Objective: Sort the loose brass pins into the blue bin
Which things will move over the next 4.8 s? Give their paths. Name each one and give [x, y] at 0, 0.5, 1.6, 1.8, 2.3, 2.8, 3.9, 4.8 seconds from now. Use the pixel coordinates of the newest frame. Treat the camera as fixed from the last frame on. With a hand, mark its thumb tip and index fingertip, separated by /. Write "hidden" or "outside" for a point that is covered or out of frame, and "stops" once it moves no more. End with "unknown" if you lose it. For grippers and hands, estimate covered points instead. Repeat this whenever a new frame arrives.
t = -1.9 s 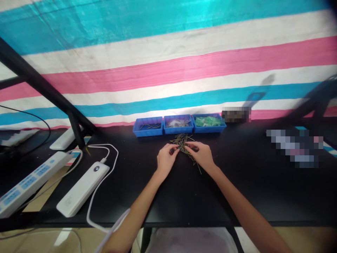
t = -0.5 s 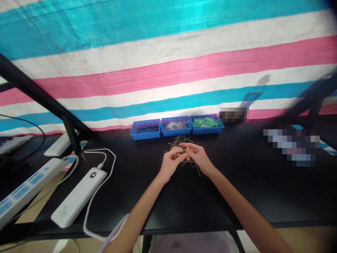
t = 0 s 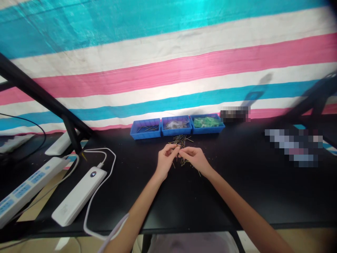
pile of loose brass pins: [182, 145] [182, 145] [183, 151] [184, 151] [183, 149] stops
left hand: [180, 148]/[180, 148] [178, 148]/[177, 146] [180, 155]/[180, 150] [180, 155]/[182, 150] [188, 165]/[187, 156] [183, 160]/[186, 157] [206, 186]/[203, 178] [189, 164]/[191, 164]
right hand: [180, 153]/[178, 154] [185, 147]/[183, 145] [190, 173]/[187, 148] [189, 171]/[186, 149] [187, 157]/[185, 149] [186, 155]/[184, 150] [186, 153]/[186, 148] [190, 150]/[190, 151]

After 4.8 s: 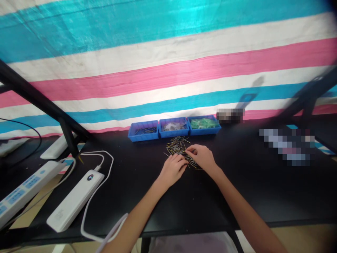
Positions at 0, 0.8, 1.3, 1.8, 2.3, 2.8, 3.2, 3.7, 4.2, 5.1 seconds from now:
left hand: [187, 165]/[188, 165] [181, 155]/[181, 154] [177, 151]/[175, 150] [177, 151]/[175, 150] [177, 152]/[176, 151] [150, 126]/[142, 118] [177, 169]/[174, 146] [181, 161]/[176, 146] [185, 163]/[180, 148] [181, 160]/[181, 148]
right hand: [187, 151]/[187, 152] [183, 152]/[182, 151] [179, 154]/[178, 155] [181, 152]/[179, 152] [182, 150]/[181, 151] [180, 154]/[179, 155] [184, 151]/[187, 154] [196, 169]/[196, 153] [187, 158]/[187, 155] [184, 152]/[184, 152]

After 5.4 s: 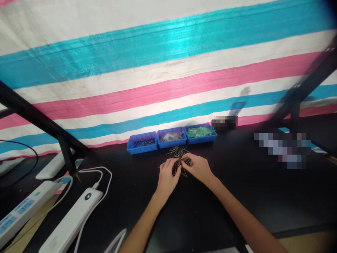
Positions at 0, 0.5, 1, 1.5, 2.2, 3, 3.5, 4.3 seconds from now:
left hand: [179, 166]/[181, 161] [178, 167]/[180, 166] [179, 164]/[180, 164] [178, 163]/[178, 160] [176, 162]/[176, 161] [178, 163]/[178, 161] [178, 164]/[178, 163] [171, 159]/[168, 151]
right hand: [184, 162]/[183, 160] [184, 161]/[182, 160] [182, 164]/[182, 162] [180, 162]/[180, 160] [179, 164]/[178, 164] [178, 167]/[178, 169] [180, 162]/[180, 163] [181, 171]/[183, 152]

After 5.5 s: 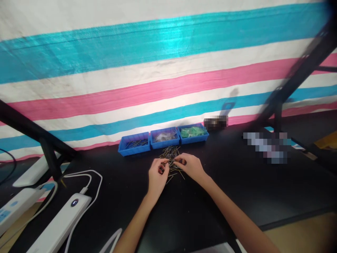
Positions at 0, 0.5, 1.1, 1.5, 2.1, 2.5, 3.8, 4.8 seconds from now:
left hand: [168, 164]/[170, 161] [169, 165]/[170, 161] [171, 166]/[172, 161] [170, 164]/[172, 163] [172, 166]/[172, 166] [169, 163]/[169, 163] [161, 159]/[160, 158] [173, 169]/[174, 167]
right hand: [175, 162]/[176, 161] [174, 161]/[173, 161] [175, 161]/[172, 160] [173, 162]/[169, 158] [172, 164]/[170, 164] [170, 166]/[169, 169] [193, 162]/[197, 159] [183, 165]/[182, 164]

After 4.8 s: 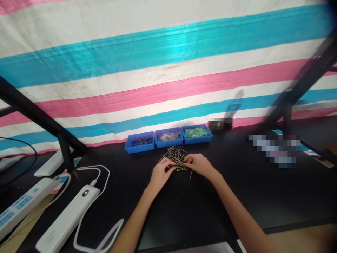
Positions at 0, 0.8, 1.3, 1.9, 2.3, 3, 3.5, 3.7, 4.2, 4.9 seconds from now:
left hand: [176, 167]/[177, 166] [174, 161]/[174, 161] [173, 161]/[173, 163] [151, 142]/[146, 138] [162, 162]/[162, 158] [169, 172]/[171, 172] [178, 171]/[181, 170] [174, 167]/[177, 166] [170, 165]/[174, 164] [173, 166]/[174, 162]
right hand: [186, 164]/[185, 163] [177, 160]/[176, 161] [176, 166]/[175, 167] [183, 153]/[181, 152] [190, 162]/[187, 157] [189, 163]/[190, 163] [190, 176]/[188, 168] [196, 183]/[188, 169] [185, 165]/[182, 165] [182, 159]/[179, 156]

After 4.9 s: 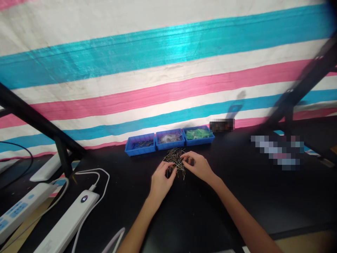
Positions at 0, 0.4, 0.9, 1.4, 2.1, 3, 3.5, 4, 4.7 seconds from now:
left hand: [175, 169]/[177, 165] [177, 168]/[177, 167] [172, 166]/[173, 164] [175, 168]/[176, 166] [176, 169]/[176, 168] [149, 141]/[142, 133] [175, 166]/[174, 167] [170, 164]/[173, 164] [177, 169]/[178, 170]
right hand: [185, 162]/[181, 159] [179, 166]/[176, 160] [179, 165]/[177, 160] [178, 165]/[177, 165] [178, 163]/[177, 164] [182, 164]/[182, 166] [180, 164]/[183, 166] [179, 166]/[178, 167] [179, 166]/[181, 169]

